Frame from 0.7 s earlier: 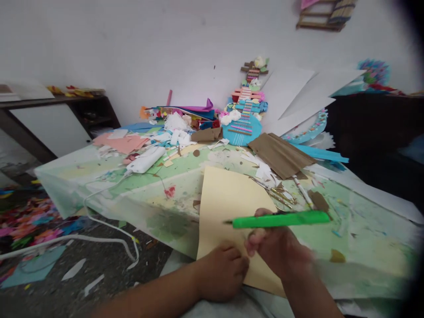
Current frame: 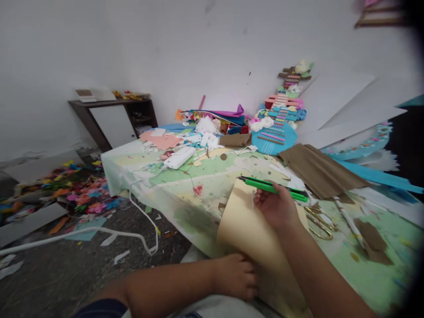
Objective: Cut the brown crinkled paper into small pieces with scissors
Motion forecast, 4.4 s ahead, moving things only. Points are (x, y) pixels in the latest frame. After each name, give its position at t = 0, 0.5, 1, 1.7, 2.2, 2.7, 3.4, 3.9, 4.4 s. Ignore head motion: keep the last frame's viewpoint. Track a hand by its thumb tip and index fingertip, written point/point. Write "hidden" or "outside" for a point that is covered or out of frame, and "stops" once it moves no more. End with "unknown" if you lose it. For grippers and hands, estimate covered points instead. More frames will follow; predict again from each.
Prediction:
green utility knife: (274, 188) (280, 193) (276, 185) (289, 204) (281, 177) (267, 174) (274, 165) (274, 164) (278, 170)
pale yellow paper sheet: (258, 243) (263, 250) (267, 241) (269, 226) (266, 227) (265, 230) (266, 226) stops
left hand: (254, 296)/(250, 291) (259, 259)/(259, 227) (267, 261)/(273, 225) (249, 213)/(247, 207) (250, 217)/(251, 209) (249, 217)/(247, 213) (248, 217)/(246, 213) (247, 220)/(250, 209) (246, 222)/(251, 209)
right hand: (272, 184)/(268, 184) (277, 183)/(273, 191) (260, 181)/(262, 181) (266, 195)/(268, 188) (274, 170)/(268, 168) (267, 165)/(261, 163) (271, 160)/(265, 157) (265, 161)/(262, 157) (271, 165)/(266, 162)

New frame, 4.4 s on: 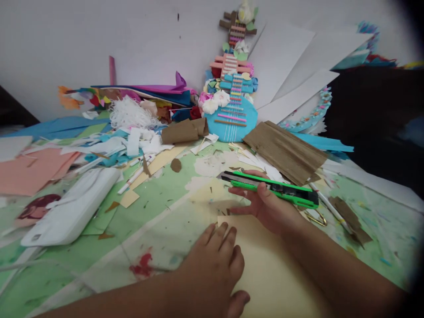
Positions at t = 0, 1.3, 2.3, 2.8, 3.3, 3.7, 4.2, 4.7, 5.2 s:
green utility knife: (270, 189) (236, 225) (313, 154) (296, 181) (263, 191) (276, 181) (261, 189) (299, 199) (311, 258)
pale yellow paper sheet: (268, 274) (270, 280) (279, 280) (274, 290) (264, 283) (264, 283) (272, 283) (276, 286) outside
small white paper strip: hidden hidden hidden hidden (224, 203) (167, 168) (192, 184) stops
left hand: (247, 299)/(240, 250) outside/(234, 277) (237, 263)/(233, 232) (229, 228)/(228, 223) (237, 211)/(239, 215) (175, 167)/(174, 164) (237, 257)/(227, 226) (230, 253)/(216, 230) (233, 274)/(220, 260)
right hand: (259, 183)/(245, 172) (232, 218)/(224, 204) (287, 149)/(274, 152) (281, 172)/(278, 180) (259, 183)/(247, 198) (264, 173)/(253, 174) (242, 184)/(242, 171) (271, 193)/(265, 176) (291, 245)/(276, 224)

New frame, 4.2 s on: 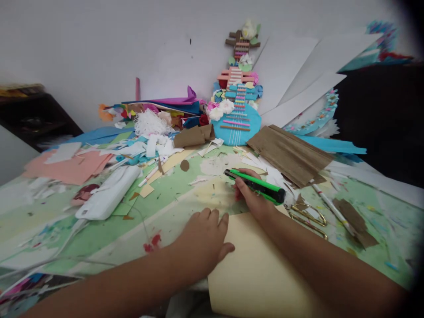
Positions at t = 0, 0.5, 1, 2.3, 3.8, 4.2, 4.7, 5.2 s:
green utility knife: (256, 185) (283, 190) (293, 243) (267, 201) (265, 219) (262, 224) (257, 230) (253, 233)
pale yellow paper sheet: (258, 263) (262, 266) (267, 295) (248, 253) (245, 245) stops
left hand: (232, 243)/(226, 217) (226, 239)/(215, 220) (227, 256)/(217, 245) (222, 199)/(222, 198) (235, 262)/(234, 215) (237, 261)/(234, 215) (231, 240)/(224, 209) (231, 241)/(225, 210)
right hand: (238, 180)/(240, 170) (257, 185)/(255, 172) (274, 229)/(265, 214) (246, 193)/(245, 185) (235, 207)/(231, 196) (232, 209)/(229, 198) (230, 209)/(227, 201) (228, 210)/(225, 204)

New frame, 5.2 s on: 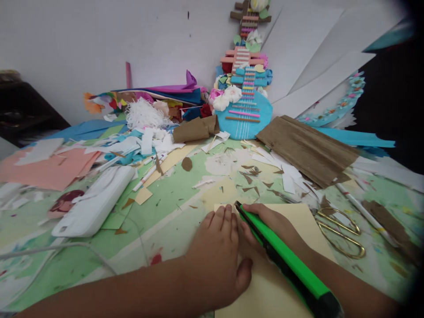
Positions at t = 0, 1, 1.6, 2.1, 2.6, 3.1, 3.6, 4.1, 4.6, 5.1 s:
green utility knife: (282, 254) (274, 259) (271, 259) (272, 256) (273, 257) (272, 256) (270, 256) (269, 260) (268, 263) (268, 267)
left hand: (252, 261)/(238, 218) (245, 251)/(239, 215) (245, 252)/(238, 216) (245, 250)/(238, 213) (245, 251)/(237, 213) (240, 239)/(230, 206) (240, 240)/(231, 208) (238, 235)/(230, 206) (232, 228)/(229, 206) (232, 229)/(229, 206)
right hand: (245, 222)/(241, 213) (243, 226)/(239, 219) (242, 227)/(237, 214) (243, 227)/(237, 214) (244, 226)/(238, 214) (244, 227)/(239, 213) (244, 226)/(239, 217) (244, 232)/(240, 222) (245, 236)/(243, 230) (246, 240)/(245, 238)

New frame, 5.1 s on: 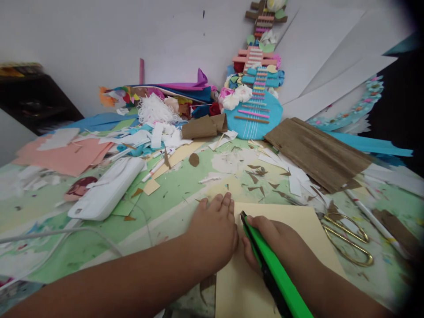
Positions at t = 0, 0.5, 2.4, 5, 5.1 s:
green utility knife: (272, 265) (273, 270) hidden (291, 218) (297, 222)
pale yellow paper sheet: (273, 265) (273, 265) (273, 265) (278, 289) (280, 292)
left hand: (236, 225)/(234, 203) (235, 227)/(234, 204) (235, 225)/(233, 201) (251, 188)/(243, 187) (253, 188)/(244, 188)

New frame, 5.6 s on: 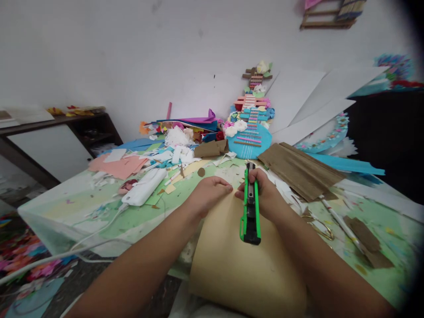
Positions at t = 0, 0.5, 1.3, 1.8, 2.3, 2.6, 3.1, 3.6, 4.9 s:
green utility knife: (250, 205) (257, 202) (254, 191) (272, 179) (282, 179) (252, 186) (254, 195) (252, 200) (253, 204)
pale yellow paper sheet: (247, 252) (246, 249) (241, 242) (232, 233) (231, 244) (229, 245) (228, 249) stops
left hand: (234, 187)/(230, 188) (235, 189)/(233, 189) (229, 186)/(223, 175) (215, 198)/(217, 199) (218, 206)/(217, 209) (218, 208)/(221, 204) (221, 212)/(226, 202) (222, 213)/(227, 202) unknown
right hand: (240, 195)/(252, 184) (241, 193)/(255, 181) (252, 185)/(258, 179) (275, 181)/(281, 174) (260, 178)/(258, 181) (240, 188)/(237, 183) (239, 192)/(240, 188) (238, 198)/(236, 194) (238, 204)/(236, 202)

